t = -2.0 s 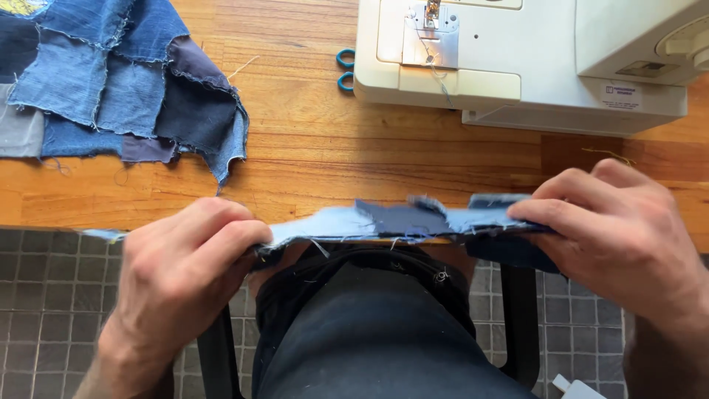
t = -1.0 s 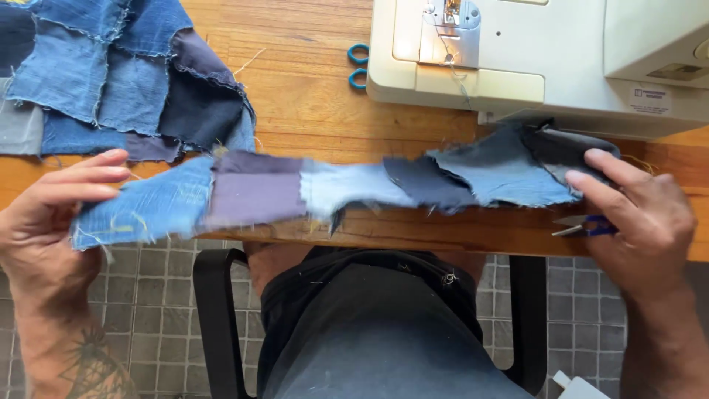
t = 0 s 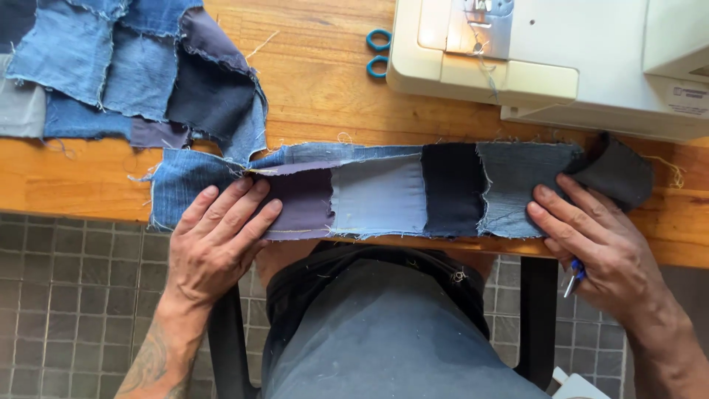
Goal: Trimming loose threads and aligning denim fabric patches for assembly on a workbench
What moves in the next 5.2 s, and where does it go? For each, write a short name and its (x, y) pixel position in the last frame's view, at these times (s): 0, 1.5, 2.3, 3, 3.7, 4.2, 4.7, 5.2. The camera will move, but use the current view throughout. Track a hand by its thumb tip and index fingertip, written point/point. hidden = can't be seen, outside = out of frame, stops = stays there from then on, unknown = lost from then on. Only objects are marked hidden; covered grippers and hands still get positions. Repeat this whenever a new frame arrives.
long denim patchwork strip: (399, 193) (420, 208) (420, 195) (391, 195) (401, 177) (395, 205) (397, 223) (393, 207)
blue-handled thread snips: (576, 274) (554, 256) (450, 151) (455, 137) stops
left hand: (268, 239)/(279, 201) (359, 185)/(355, 162) (347, 185)/(362, 195) (373, 181)/(390, 176) (399, 192)/(365, 183) (362, 183)/(354, 198) (367, 178)/(357, 185) (366, 176)/(358, 182)
right hand: (549, 239)/(530, 207) (552, 212)/(542, 196) (461, 163)/(460, 113) (396, 205)/(364, 201) (411, 210)/(400, 206) (410, 176)/(386, 161) (378, 176)/(386, 176) (385, 165)/(383, 160)

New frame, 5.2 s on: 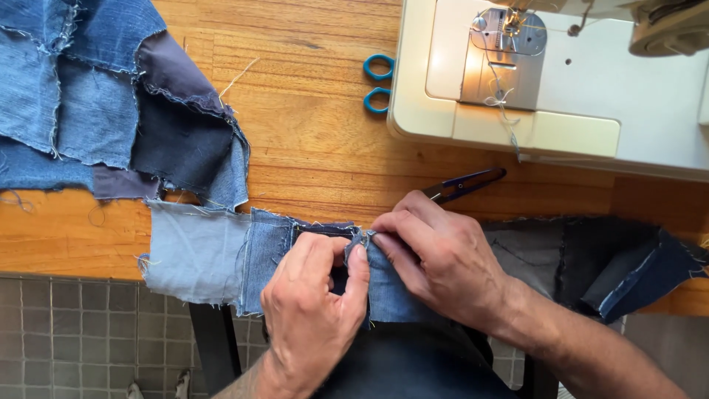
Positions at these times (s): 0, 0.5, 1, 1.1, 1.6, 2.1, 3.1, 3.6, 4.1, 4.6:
long denim patchwork strip: (388, 286) (401, 274) (396, 274) (392, 280) (392, 281) (391, 284) (359, 271) (358, 273) (398, 271) (391, 277)
left hand: (357, 248)/(348, 252) (388, 268)/(371, 245) (370, 255)/(356, 224) (366, 257)/(354, 223) (355, 246)/(365, 242) (349, 244)/(364, 240) (332, 253)/(346, 246) (321, 256)/(339, 246) (334, 251)/(342, 240) (379, 295)/(371, 238)
right hand: (379, 236)/(376, 229) (386, 224)/(384, 216) (395, 241)/(413, 240) (392, 261)/(407, 248) (402, 277)/(381, 245) (401, 276)/(376, 235) (372, 237)/(374, 250) (369, 238)/(372, 248) (452, 217)/(453, 212) (401, 276)/(400, 253)

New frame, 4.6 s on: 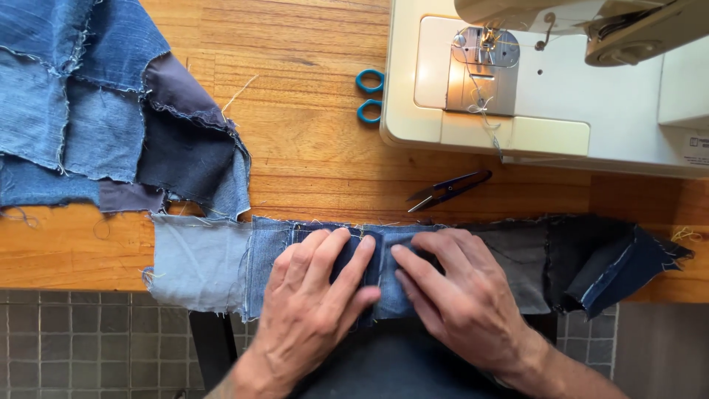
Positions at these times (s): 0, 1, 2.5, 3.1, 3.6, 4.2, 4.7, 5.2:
long denim patchwork strip: (390, 275) (394, 279) (378, 232) (398, 276) (408, 300) (401, 295) (393, 305) (387, 309)
left hand: (379, 292)/(370, 239) (217, 225)/(226, 214) (310, 208)/(294, 146) (242, 264)/(265, 265) (329, 358)/(307, 316) (354, 273)/(343, 275) (350, 279)/(348, 289) (368, 287)/(337, 266)
right hand: (399, 273)/(398, 251) (538, 261)/(526, 243) (405, 203)/(438, 159) (496, 257)/(491, 238) (433, 331)/(443, 321) (413, 257)/(420, 268) (372, 276)/(369, 266) (364, 278)/(368, 283)

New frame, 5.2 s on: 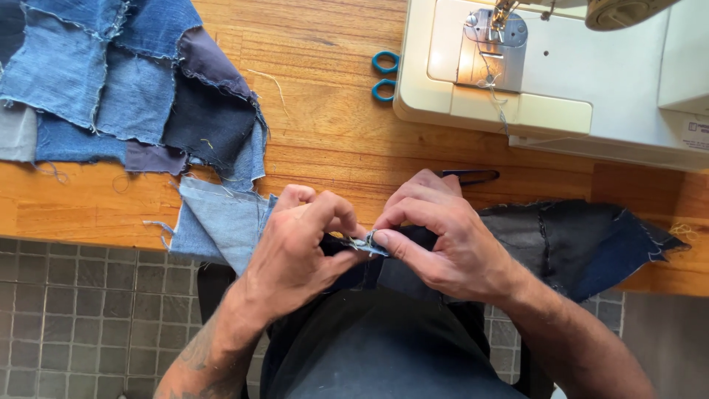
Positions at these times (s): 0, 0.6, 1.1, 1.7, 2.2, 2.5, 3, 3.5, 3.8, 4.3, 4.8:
long denim patchwork strip: (393, 269) (392, 268) (389, 270) (388, 276) (406, 257) (406, 254) (401, 231) stops
blue-handled thread snips: (465, 177) (465, 177) (465, 177) (465, 177) (438, 179) (417, 200) (370, 245) (364, 240) stops
left hand: (376, 250)/(347, 226) (370, 257)/(356, 225) (364, 253)/(362, 219) (367, 255)/(360, 216) (367, 241)/(369, 245) (342, 234)/(346, 251) (341, 233)/(341, 245) stops
right hand: (373, 234)/(377, 240) (373, 237)/(373, 234) (368, 238)/(386, 240) (361, 234)/(383, 244) (446, 189)/(442, 158) (458, 174)/(454, 171) (385, 267)/(385, 238) (400, 262)/(376, 237) (391, 262)/(372, 238) stops

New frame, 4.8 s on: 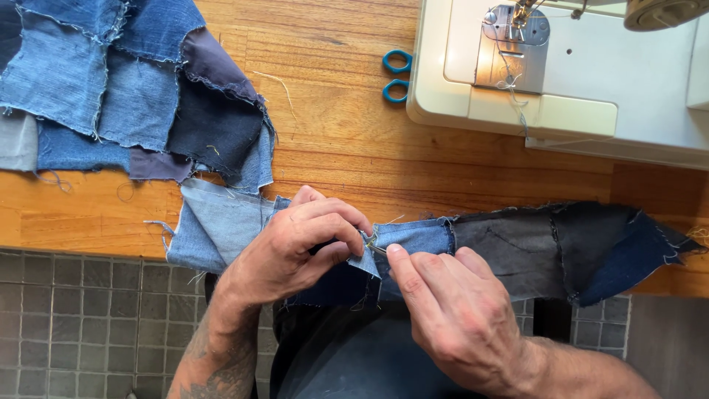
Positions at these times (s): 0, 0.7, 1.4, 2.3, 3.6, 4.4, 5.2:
long denim patchwork strip: (419, 238) (423, 235) (407, 274) (401, 265) (407, 268) (397, 262) (453, 348)
blue-handled thread snips: (380, 250) (387, 245) (415, 212) (421, 224) (413, 235) (447, 250) outside
left hand: (355, 242)/(356, 255) (357, 242)/(357, 254) (351, 241)/(353, 255) (375, 246)/(365, 240) (387, 246)/(361, 221) (364, 248)/(358, 247) outside/(415, 299)
right hand: (410, 274)/(392, 248) (401, 263)/(399, 238) (385, 228)/(388, 227) (405, 226)/(396, 215) (401, 227)/(403, 208) (417, 249)/(427, 226) (523, 389)/(520, 352)

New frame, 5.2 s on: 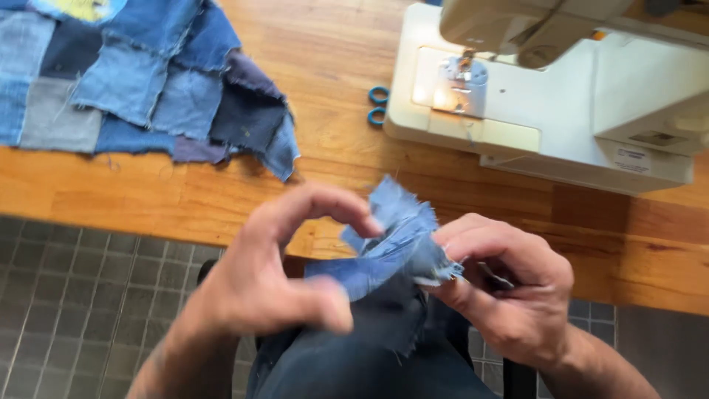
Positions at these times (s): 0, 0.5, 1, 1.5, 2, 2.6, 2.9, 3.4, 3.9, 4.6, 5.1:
long denim patchwork strip: (393, 260) (415, 294) (377, 276) (383, 245) (386, 236) (386, 243) (392, 244) (390, 247) (373, 244) (359, 244) (362, 247)
blue-handled thread snips: (495, 276) (594, 332) (471, 253) (440, 234) (446, 233) (434, 213) (435, 212) (443, 229) (446, 244) (447, 235) (449, 219)
left hand: (361, 313)/(368, 225) (345, 293)/(341, 268) (333, 230)/(338, 222) (395, 234)/(400, 226) (400, 211)/(395, 215) (389, 214)/(394, 225) (399, 215)/(403, 226) (397, 221)/(397, 220) (394, 200)/(409, 199) (390, 198)/(410, 186) (400, 204)/(410, 193)
right hand: (439, 285)/(440, 263) (502, 318)/(513, 294) (432, 250)/(433, 251) (409, 233)/(413, 228) (414, 229)/(414, 213) (408, 217)/(401, 227) (409, 216)/(433, 240) (416, 226)/(415, 220) (405, 235)/(412, 213) (406, 235)/(410, 230) (411, 223)/(413, 224)

